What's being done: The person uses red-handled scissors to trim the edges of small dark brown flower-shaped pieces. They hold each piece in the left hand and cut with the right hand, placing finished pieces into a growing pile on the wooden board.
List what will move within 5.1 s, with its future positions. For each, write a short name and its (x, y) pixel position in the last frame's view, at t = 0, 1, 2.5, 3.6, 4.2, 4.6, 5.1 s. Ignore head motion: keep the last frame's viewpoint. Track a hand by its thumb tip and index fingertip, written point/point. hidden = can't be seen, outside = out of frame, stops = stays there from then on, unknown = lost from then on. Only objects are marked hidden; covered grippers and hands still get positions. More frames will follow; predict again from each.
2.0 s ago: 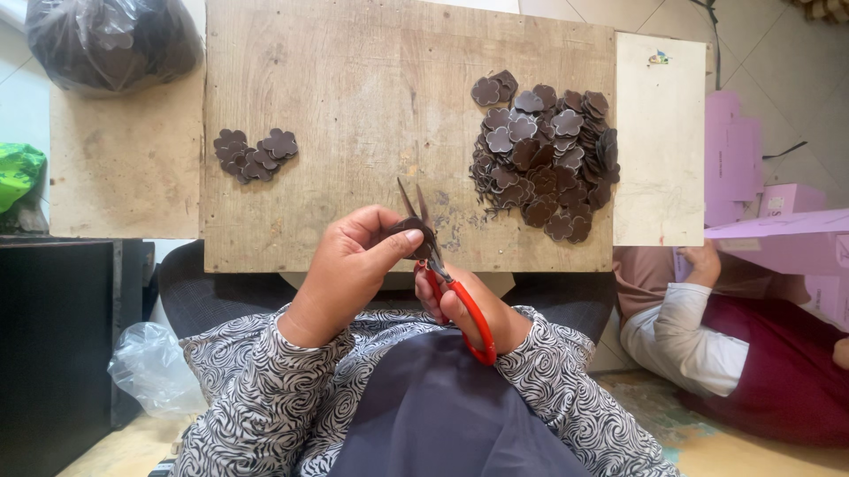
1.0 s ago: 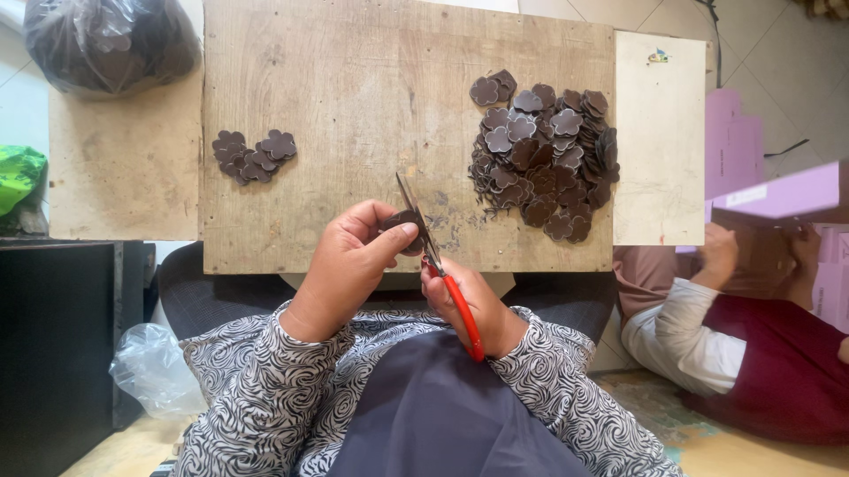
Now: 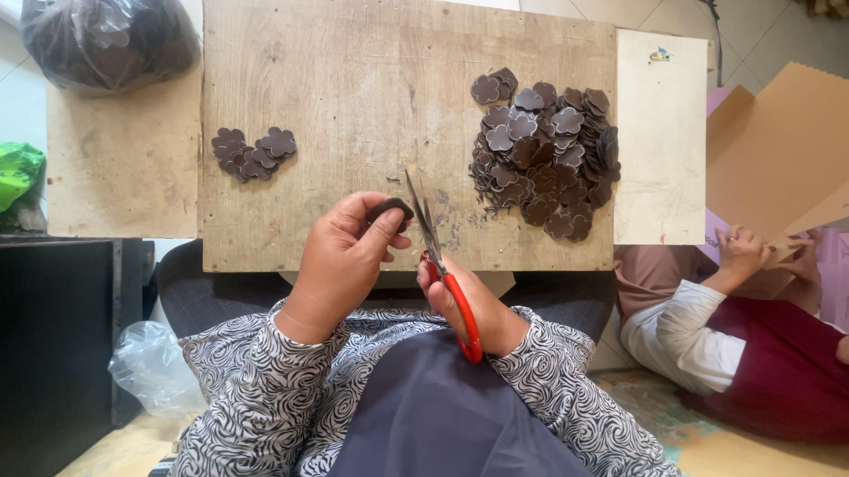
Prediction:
left hand: (396, 216)/(401, 213) (402, 219)/(395, 215) (399, 227)/(382, 214) (390, 229)/(362, 208) stops
right hand: (435, 286)/(421, 284) (432, 290)/(416, 287) (431, 298)/(425, 297) stops

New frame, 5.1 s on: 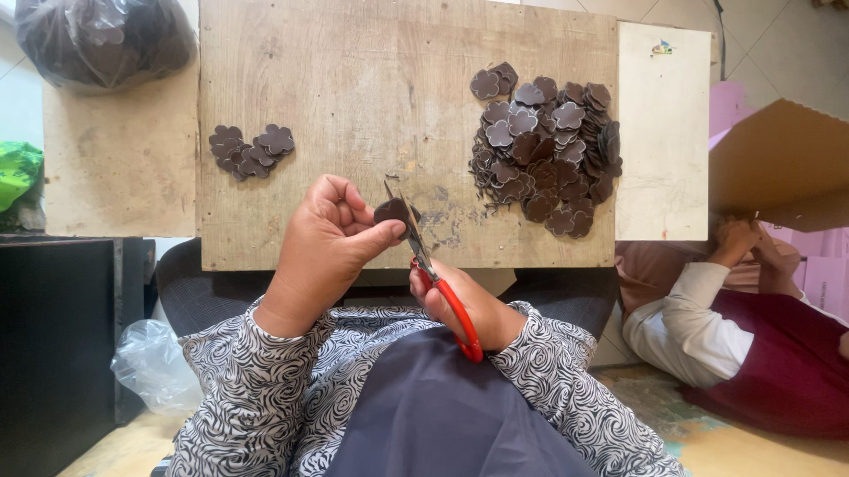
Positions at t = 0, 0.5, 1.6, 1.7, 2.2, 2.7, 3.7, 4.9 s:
dark brown flower-shaped piece: (395, 217) (395, 216) (408, 226) (407, 228) (406, 227) (413, 235) (417, 224) (402, 225)
left hand: (394, 225)/(363, 205) (395, 223)/(363, 206) (410, 232)/(406, 226) (408, 234)/(404, 231) (410, 231)/(398, 230) (414, 241)/(410, 239) (420, 228)/(417, 229) (403, 223)/(400, 225)
right hand: (428, 296)/(421, 297) (430, 286)/(425, 297) (446, 300)/(416, 291) (448, 304)/(417, 295) (446, 294)/(425, 296) (454, 302)/(424, 300) (443, 282)/(427, 283) (430, 274)/(431, 289)

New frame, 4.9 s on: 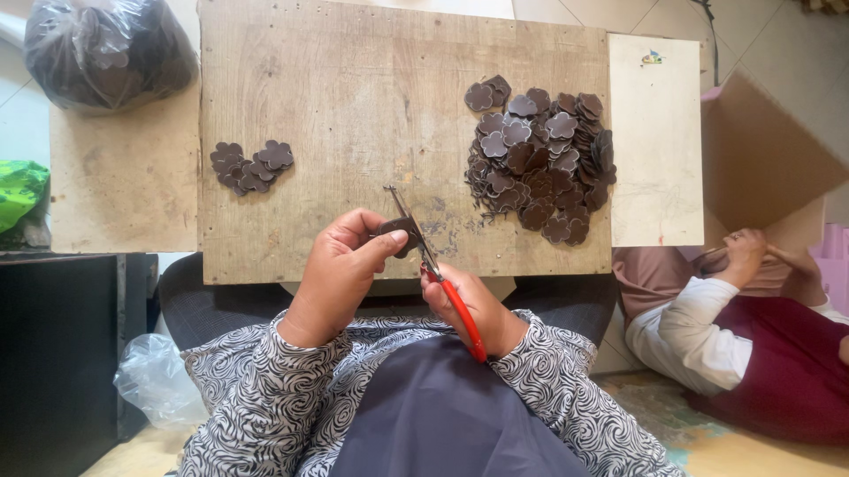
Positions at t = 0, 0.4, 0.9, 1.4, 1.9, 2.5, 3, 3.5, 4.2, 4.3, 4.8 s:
dark brown flower-shaped piece: (399, 236) (399, 234) (404, 233) (403, 232) (396, 233) (388, 229) (398, 221) (401, 222) (391, 224) (390, 223) (399, 216)
left hand: (400, 234)/(397, 236) (403, 227)/(406, 232) (407, 226)/(411, 230) (406, 227)/(411, 229) (397, 227)/(404, 231) (389, 222)/(399, 227) (402, 223)/(410, 224) (404, 225)/(413, 223) (397, 225)/(404, 229) (394, 224)/(403, 229) (398, 216)/(407, 226)

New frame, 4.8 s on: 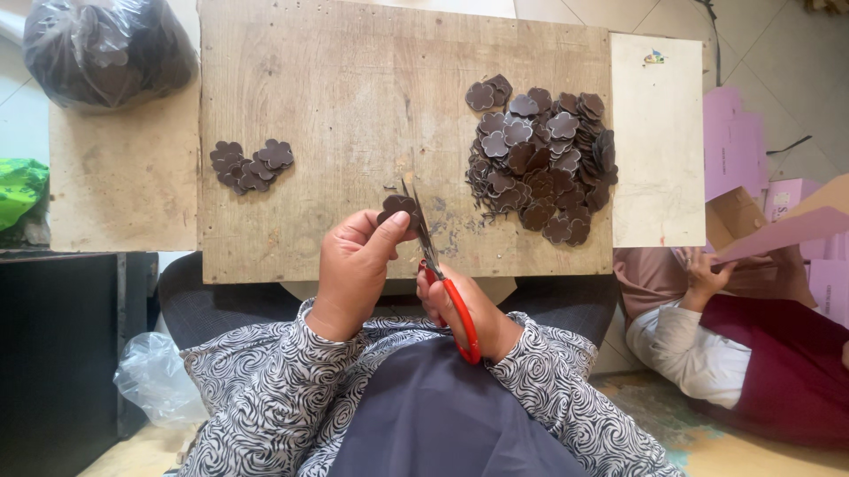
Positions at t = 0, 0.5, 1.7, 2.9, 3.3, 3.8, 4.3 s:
left hand: (399, 216)/(407, 226) (398, 219)/(405, 223) (402, 228)/(405, 233) (393, 224)/(391, 233) (393, 223)/(390, 230) (394, 223)/(388, 232) (397, 228)/(389, 236)

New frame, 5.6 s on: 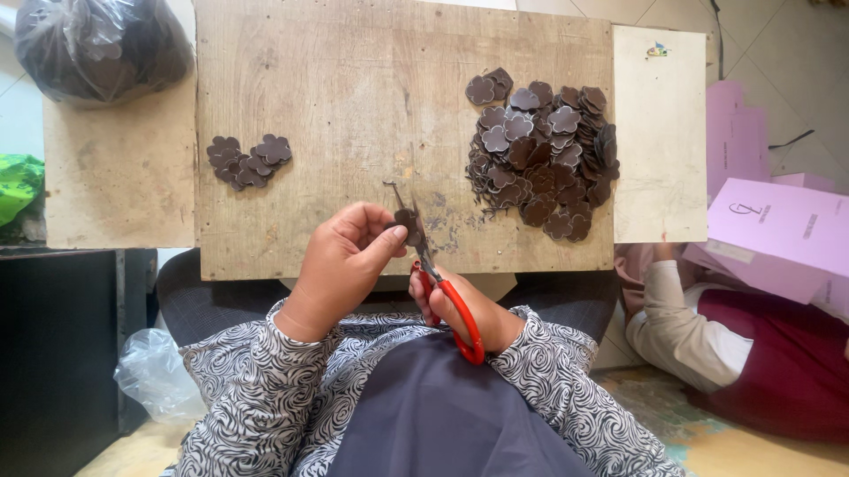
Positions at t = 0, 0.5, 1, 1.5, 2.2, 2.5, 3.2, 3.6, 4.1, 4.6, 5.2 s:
left hand: (401, 231)/(399, 230) (407, 238)/(408, 236) (404, 232)/(409, 231) (408, 231)/(412, 231) (416, 226)/(413, 229) (421, 224)/(417, 230) (404, 225)/(404, 227) (398, 222)/(396, 224) (397, 219)/(400, 226) stops
right hand: (437, 293)/(417, 296) (440, 292)/(419, 298) (446, 296)/(415, 299) (447, 293)/(422, 299) (440, 277)/(420, 281) (439, 277)/(425, 282) (436, 279)/(423, 289) (438, 275)/(430, 295) (433, 287)/(416, 290) stops

